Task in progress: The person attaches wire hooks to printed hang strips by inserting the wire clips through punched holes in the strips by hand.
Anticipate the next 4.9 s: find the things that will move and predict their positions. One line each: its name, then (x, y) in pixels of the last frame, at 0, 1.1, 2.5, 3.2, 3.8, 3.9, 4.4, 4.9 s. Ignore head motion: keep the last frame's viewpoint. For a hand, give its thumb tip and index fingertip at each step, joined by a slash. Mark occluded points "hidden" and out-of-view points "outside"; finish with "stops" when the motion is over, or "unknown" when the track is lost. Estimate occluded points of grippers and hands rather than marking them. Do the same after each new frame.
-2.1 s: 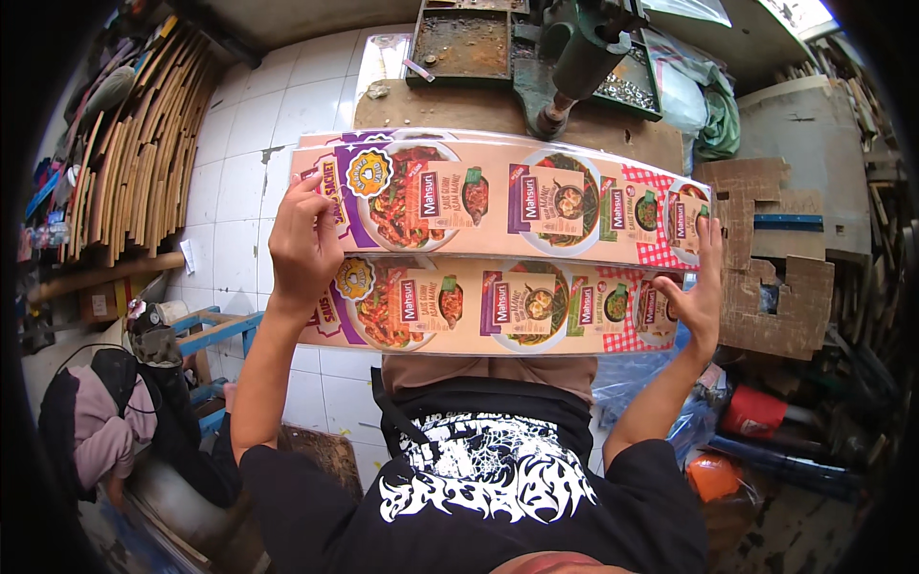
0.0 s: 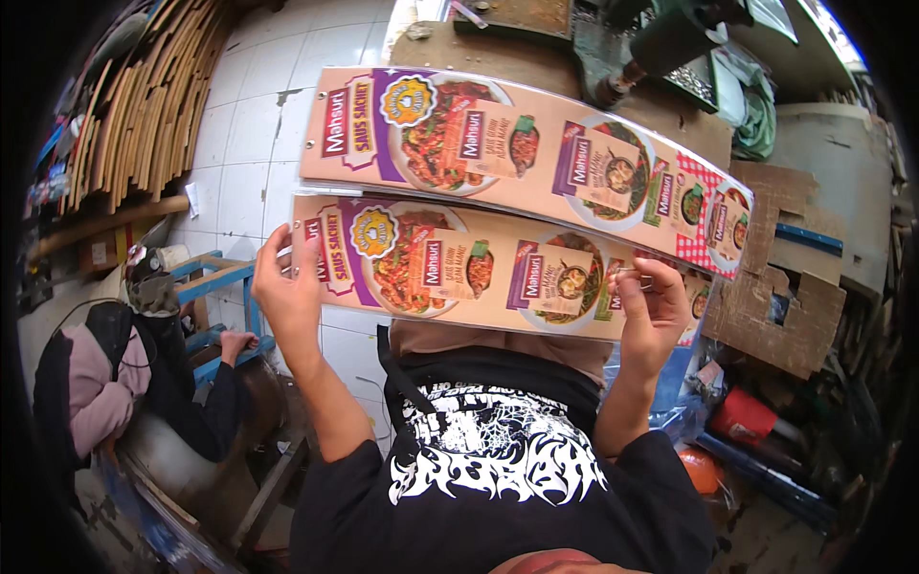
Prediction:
printed Mahsuri hang strip: (503, 273) (507, 293) (641, 213) (637, 212) stops
small metal wire hook: (633, 278) hidden (622, 238) (554, 240) (537, 233) (533, 230) (532, 216) (527, 216)
left hand: (311, 240)/(287, 225) (278, 258)/(288, 257) (438, 211)/(440, 186) (444, 229)/(439, 181) (449, 227)/(443, 181) (449, 226)/(446, 180) (344, 312)/(372, 267) (385, 346)/(412, 346)
right hand: (625, 282)/(636, 261) (728, 315)/(728, 306) (604, 239)/(617, 218) (564, 244)/(558, 243) (550, 241)/(545, 231) (547, 239)/(543, 222) (547, 227)/(546, 210) (539, 232)/(539, 213)

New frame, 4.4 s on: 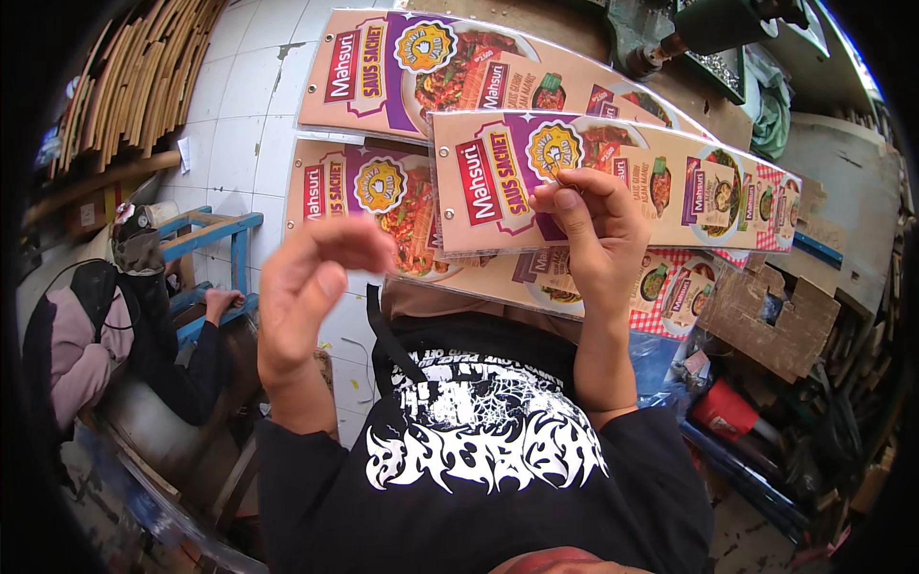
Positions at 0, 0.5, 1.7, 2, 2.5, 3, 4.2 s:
printed Mahsuri hang strip: (658, 187) (655, 185) (658, 187) (655, 185) (658, 191) (648, 190) (628, 181)
small metal wire hook: (547, 181) (542, 181) (543, 186) (540, 184) (578, 192) (518, 203) (475, 184)
left hand: (335, 273)/(369, 223) (376, 311)/(404, 312) (338, 288)/(343, 283) (370, 275)/(390, 259) (444, 191)/(432, 167) (450, 191)/(456, 159) (457, 199)/(462, 163)
right hand: (562, 194)/(563, 177) (553, 199)/(554, 179) (550, 204)/(550, 184) (554, 196)/(552, 177) (597, 193)/(583, 176) (526, 219)/(535, 195) (482, 190)/(492, 167)

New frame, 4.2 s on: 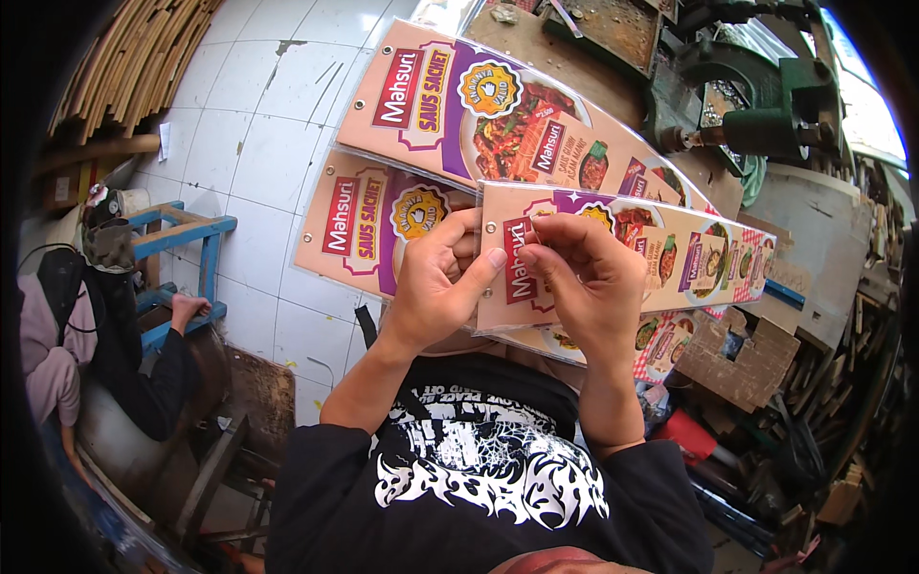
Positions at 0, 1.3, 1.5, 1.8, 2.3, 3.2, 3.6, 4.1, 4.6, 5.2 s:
small metal wire hook: (521, 241) (500, 236) (500, 234) (500, 233) (496, 236) (523, 254) (549, 272) (539, 266) (522, 285) (500, 274)
left hand: (499, 252)/(503, 214) (492, 256)/(494, 212) (492, 254)/(493, 205) (487, 257)/(492, 207) (482, 258)/(486, 206) (479, 250)/(482, 219) (473, 242)/(477, 210) (472, 255)/(473, 193) (494, 283)/(488, 210) (497, 284)/(507, 240)
right hand: (527, 247)/(539, 226) (515, 241)/(519, 241) (513, 239)/(517, 239) (513, 239)/(517, 239) (506, 241)/(512, 242) (526, 259)/(535, 253) (545, 282)/(545, 281) (543, 274)/(543, 270) (530, 292)/(538, 290) (511, 280)/(518, 281)

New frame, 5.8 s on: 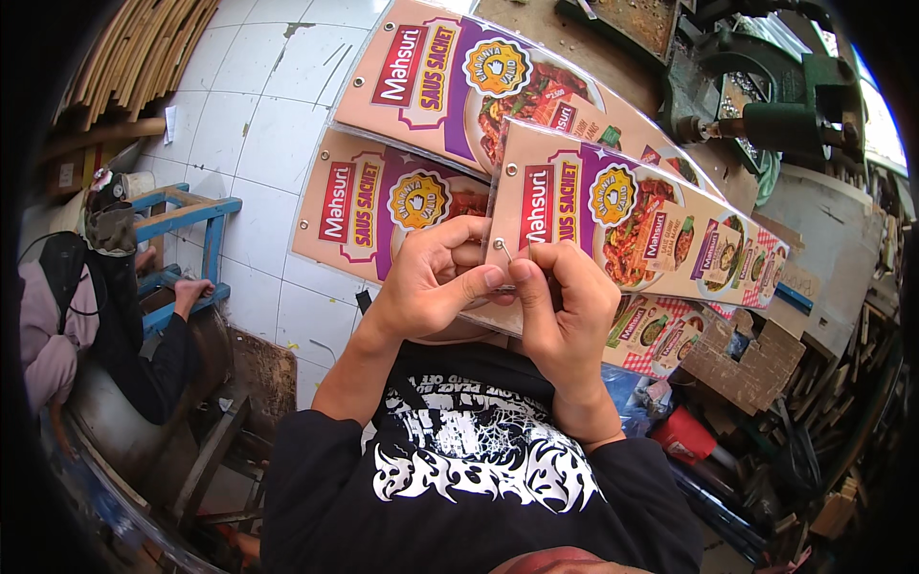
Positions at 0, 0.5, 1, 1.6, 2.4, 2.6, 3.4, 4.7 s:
small metal wire hook: (508, 255) (509, 252) (508, 244) (506, 249) (501, 248) (505, 250) (496, 258) (644, 302)
left hand: (500, 273)/(512, 236) (495, 263)/(510, 231) (492, 262)/(501, 221) (492, 263)/(505, 221) (488, 271)/(499, 215) (488, 270)/(498, 215) (490, 276)/(500, 222) (488, 266)/(488, 228)
right hand: (517, 261)/(524, 266) (519, 257)/(524, 258) (510, 256)/(514, 258) (517, 253)/(522, 261) (505, 259)/(509, 257) (508, 261)/(513, 257) (513, 264)/(514, 262) (658, 303)/(650, 299)

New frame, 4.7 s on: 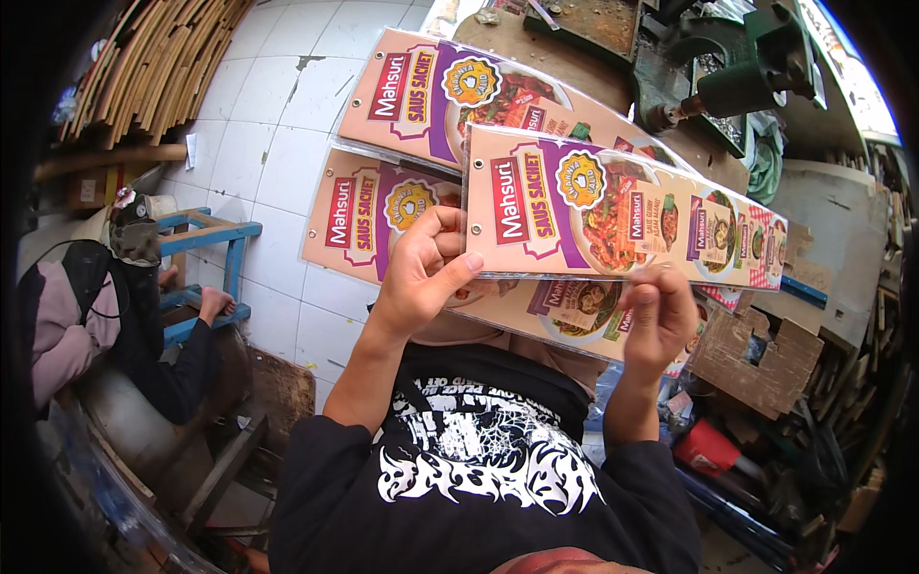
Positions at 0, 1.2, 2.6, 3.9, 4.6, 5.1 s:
printed Mahsuri hang strip: (666, 220) (695, 231) (649, 303) (635, 198) (626, 190) (629, 191)
small metal wire hook: (629, 281) hidden hidden (499, 238) (484, 224) (496, 238)
left hand: (475, 255)/(476, 223) (475, 252)/(473, 220) (453, 296)/(485, 220) (474, 262)/(461, 210) (489, 273)/(477, 214) (490, 269)/(477, 211)
right hand: (642, 280)/(636, 279) (774, 320)/(770, 311) (797, 318)/(797, 312) (511, 253)/(513, 234) (510, 231)/(496, 215) (508, 244)/(503, 228)

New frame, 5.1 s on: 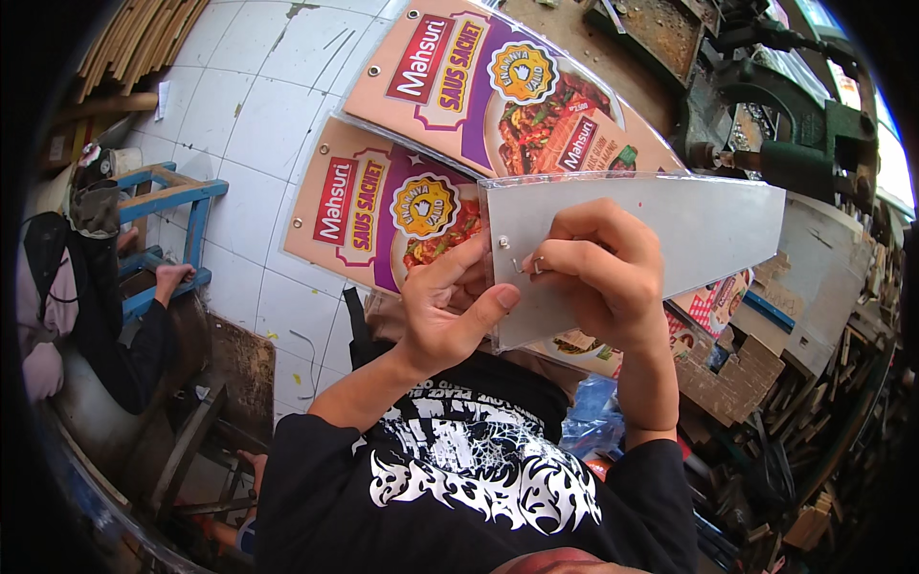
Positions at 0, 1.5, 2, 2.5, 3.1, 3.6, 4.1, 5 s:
printed Mahsuri hang strip: (671, 238) (675, 243) (675, 239) (679, 242) (678, 240) (677, 241) (678, 240) (691, 237)
small metal wire hook: (524, 267) (510, 220) (506, 222) (505, 223) (512, 220) (510, 225) (544, 225) hidden
left hand: (507, 294)/(498, 223) (514, 295)/(501, 219) (512, 292)/(498, 217) (515, 288)/(497, 217) (513, 283)/(499, 210) (512, 283)/(498, 214) (509, 282)/(496, 212) (477, 221)/(473, 207)
right hand: (535, 273)/(537, 259) (526, 226)/(538, 216) (527, 228)/(531, 219) (523, 232)/(539, 224) (524, 233)/(533, 226) (530, 237)/(535, 228) (554, 236)/(561, 232) (582, 129)/(598, 126)

